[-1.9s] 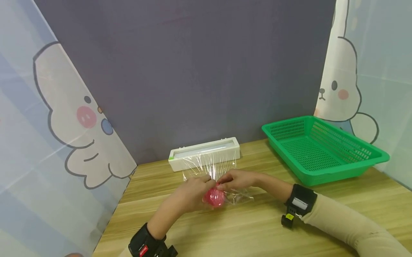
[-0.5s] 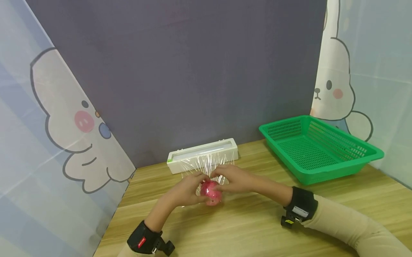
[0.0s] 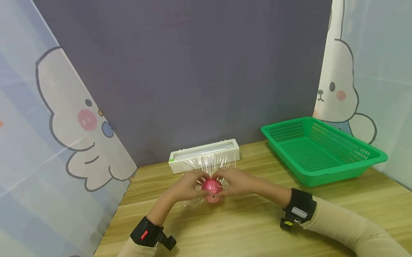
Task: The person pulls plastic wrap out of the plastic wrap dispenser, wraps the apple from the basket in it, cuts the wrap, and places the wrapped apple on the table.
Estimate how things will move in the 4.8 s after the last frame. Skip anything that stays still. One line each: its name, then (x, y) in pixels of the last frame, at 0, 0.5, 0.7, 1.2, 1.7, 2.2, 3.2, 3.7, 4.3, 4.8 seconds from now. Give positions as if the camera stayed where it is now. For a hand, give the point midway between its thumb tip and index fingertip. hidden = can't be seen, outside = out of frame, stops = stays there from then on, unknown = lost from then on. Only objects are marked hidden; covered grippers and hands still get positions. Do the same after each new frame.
pink-red apple: (212, 190) (211, 189) (211, 188) (211, 185) (210, 183) (210, 181) (210, 179) (210, 176) (210, 173) (209, 172)
left hand: (209, 190) (208, 188) (209, 189) (208, 186) (210, 187) (210, 185) (209, 180) (208, 176) (208, 171) (206, 170)
right hand: (213, 193) (213, 193) (213, 192) (213, 190) (213, 186) (211, 183) (213, 174) (210, 179) (209, 179) (209, 176)

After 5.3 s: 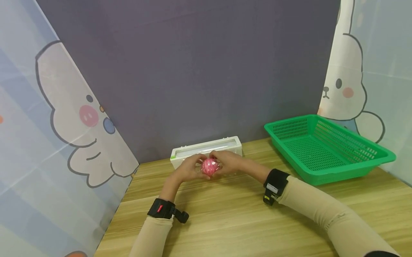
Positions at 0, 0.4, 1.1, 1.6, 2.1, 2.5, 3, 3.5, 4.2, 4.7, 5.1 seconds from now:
left hand: (208, 171) (208, 169) (199, 157) (177, 153) (174, 155) (177, 155) (175, 155) (176, 156) (174, 157) stops
right hand: (210, 170) (210, 169) (209, 167) (210, 167) (209, 166) (207, 167) (197, 156) (182, 153) (171, 156) (172, 159) (169, 159)

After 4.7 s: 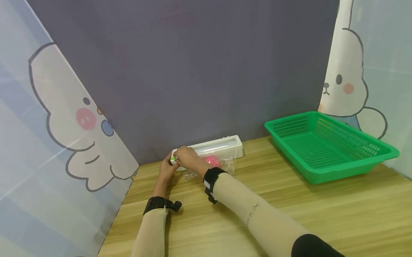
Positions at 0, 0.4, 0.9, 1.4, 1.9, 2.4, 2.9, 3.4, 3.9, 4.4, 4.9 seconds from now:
small green slide cutter: (173, 159) (172, 159) (174, 158) (175, 157) (177, 157) (178, 157) (179, 157) stops

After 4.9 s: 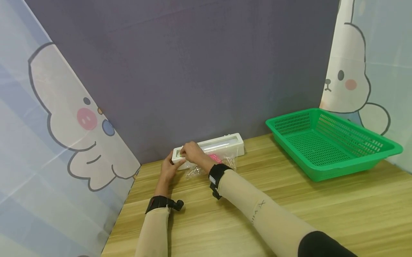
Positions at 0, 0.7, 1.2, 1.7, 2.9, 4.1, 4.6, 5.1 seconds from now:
small green slide cutter: (183, 155) (183, 155) (184, 155) (184, 155) (187, 154) (191, 154) hidden hidden
right hand: (179, 157) (179, 156) (179, 157) (180, 157) (183, 156) (187, 156) (190, 155) (194, 153)

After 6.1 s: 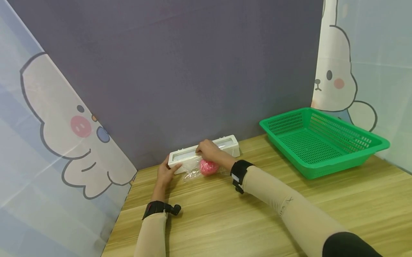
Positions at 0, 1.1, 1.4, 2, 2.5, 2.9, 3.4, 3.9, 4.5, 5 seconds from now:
right hand: (195, 156) (198, 155) (199, 155) (200, 154) (201, 154) (202, 153) (207, 151) (211, 151) (214, 149) (218, 149)

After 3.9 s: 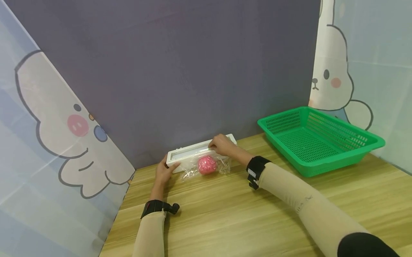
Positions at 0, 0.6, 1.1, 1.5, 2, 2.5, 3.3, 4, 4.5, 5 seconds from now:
right hand: (209, 149) (213, 148) (216, 148) (218, 147) (219, 147) (222, 146) (229, 143) stops

